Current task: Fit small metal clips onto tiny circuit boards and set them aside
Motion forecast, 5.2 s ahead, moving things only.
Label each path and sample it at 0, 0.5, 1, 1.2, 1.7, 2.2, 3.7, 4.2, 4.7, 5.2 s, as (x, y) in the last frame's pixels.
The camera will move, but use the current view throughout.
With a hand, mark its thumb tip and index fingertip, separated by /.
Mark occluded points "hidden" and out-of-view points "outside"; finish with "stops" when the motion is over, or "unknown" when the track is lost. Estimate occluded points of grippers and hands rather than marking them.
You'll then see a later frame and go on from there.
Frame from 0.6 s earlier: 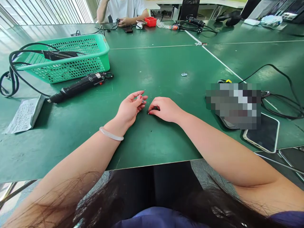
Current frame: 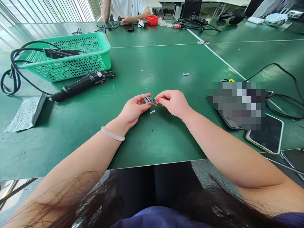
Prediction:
left hand: (150, 104)/(151, 96) (154, 104)/(152, 96) (153, 107)/(153, 97) (154, 107)/(154, 97) (157, 105)/(155, 97) (155, 106)/(155, 97) (154, 107)/(154, 95) stops
right hand: (156, 99)/(154, 102) (155, 102)/(149, 101) (159, 98)/(153, 97) (155, 100)/(156, 98) (150, 105)/(155, 104) (155, 101)/(152, 103) (155, 101)/(154, 105) (155, 101)/(157, 107) (154, 101)/(156, 107) (154, 102)/(158, 109)

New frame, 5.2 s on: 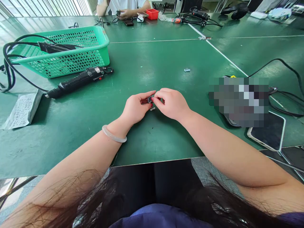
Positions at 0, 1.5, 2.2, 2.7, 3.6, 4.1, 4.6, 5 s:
tiny blue-grey circuit board: (150, 99) (149, 98) (150, 98) (147, 97) (144, 96) (148, 97) (150, 98) (148, 94)
small rectangular metal clip: (152, 109) (152, 109) (152, 109) (152, 109) (152, 109) (154, 103) stops
left hand: (153, 105)/(155, 93) (152, 103)/(152, 92) (153, 102)/(153, 95) (148, 99)/(151, 94) (143, 98)/(147, 92) (149, 98)/(148, 95) (154, 102)/(151, 97) (147, 96)/(146, 93)
right hand: (154, 98)/(158, 106) (155, 99)/(151, 101) (154, 99)/(152, 101) (156, 101)/(154, 100) (154, 105)/(153, 107) (155, 99)/(155, 101) (154, 98)/(153, 102) (158, 97)/(156, 100)

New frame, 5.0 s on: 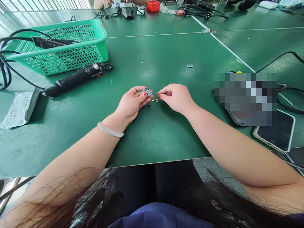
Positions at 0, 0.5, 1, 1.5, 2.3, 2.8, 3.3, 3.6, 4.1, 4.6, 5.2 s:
tiny blue-grey circuit board: (148, 92) (148, 94) (152, 96) (153, 98) (143, 91) (144, 91) (147, 93) stops
tiny black part: (149, 106) (149, 106) (149, 106) (149, 106) (149, 106) (148, 106) (155, 94) (154, 95) (152, 97) hidden hidden
left hand: (147, 94)/(146, 90) (146, 94)/(147, 90) (150, 96)/(153, 93) (153, 97)/(155, 96) (142, 91)/(142, 89) (142, 92)/(141, 89) (146, 92)/(144, 91) (150, 94)/(146, 94) (153, 95)/(148, 95) (150, 95)/(147, 95) (149, 95)/(146, 94)
right hand: (159, 95)/(157, 97) (159, 97)/(157, 100) (160, 92)/(155, 98) (157, 93)/(154, 101) (156, 98)/(155, 98) (149, 105)/(147, 107) (156, 94)/(154, 97) (154, 95)/(154, 97) (153, 95)/(153, 98) (151, 95)/(152, 99) (150, 96)/(151, 94)

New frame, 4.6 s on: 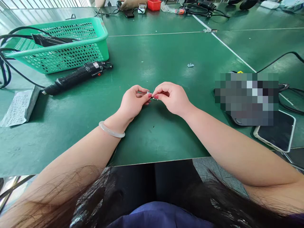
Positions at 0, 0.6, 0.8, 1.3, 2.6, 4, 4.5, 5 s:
small rectangular metal clip: (156, 99) (156, 99) (156, 99) (155, 98) (157, 92) (155, 94) stops
right hand: (152, 94)/(153, 98) (151, 95)/(151, 93) (157, 91)/(155, 87) (156, 97)/(156, 100) (159, 91)/(160, 94) (153, 97)/(151, 94) stops

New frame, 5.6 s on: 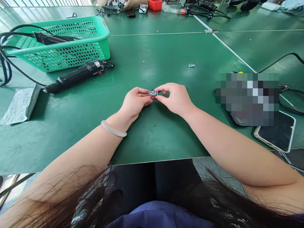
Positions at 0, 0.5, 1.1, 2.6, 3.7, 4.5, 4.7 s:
tiny blue-grey circuit board: (152, 93) (152, 94) (153, 93) (66, 124) (65, 123) (155, 94) (147, 87)
small rectangular metal clip: (155, 94) (154, 94) (154, 93) hidden (69, 124) (142, 109) (159, 106)
left hand: (153, 97)/(147, 93) (153, 97)/(148, 93) (151, 90)/(151, 87) (59, 125)/(68, 117) (65, 124)/(63, 117) (158, 96)/(159, 92) (153, 86)/(154, 82)
right hand: (156, 97)/(152, 94) (155, 97)/(152, 95) (155, 96)/(153, 94) (149, 97)/(149, 93) (152, 95)/(151, 90) (163, 88)/(159, 83) (168, 86)/(164, 84)

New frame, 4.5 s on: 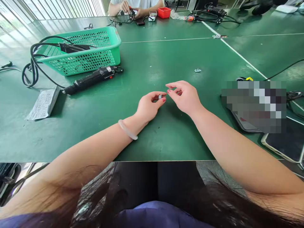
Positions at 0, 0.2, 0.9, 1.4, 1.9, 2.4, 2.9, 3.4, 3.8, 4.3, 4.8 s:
tiny blue-grey circuit board: (160, 97) (153, 90) (151, 94) (158, 98) (159, 97) (159, 98) (159, 98) (158, 97) (155, 96) (151, 94) (157, 96)
small rectangular metal clip: (147, 111) (164, 108) stops
left hand: (163, 99)/(165, 95) (159, 90)/(160, 86) (153, 97)/(156, 90) (161, 105)/(164, 94) (164, 102)/(166, 93) (164, 104)/(166, 91) (163, 104)/(166, 91) (161, 102)/(163, 92) (160, 99)/(161, 92) (151, 95)/(155, 90) (158, 95)/(157, 93)
right hand: (168, 91)/(165, 87) (173, 90)/(169, 88) (162, 99)/(161, 102) (159, 97)/(162, 97) (158, 97)/(162, 98) (160, 97)/(162, 98) (159, 97)/(161, 99) (160, 98)/(161, 99) (162, 96)/(161, 98) (164, 103)/(163, 104) (162, 97)/(159, 97)

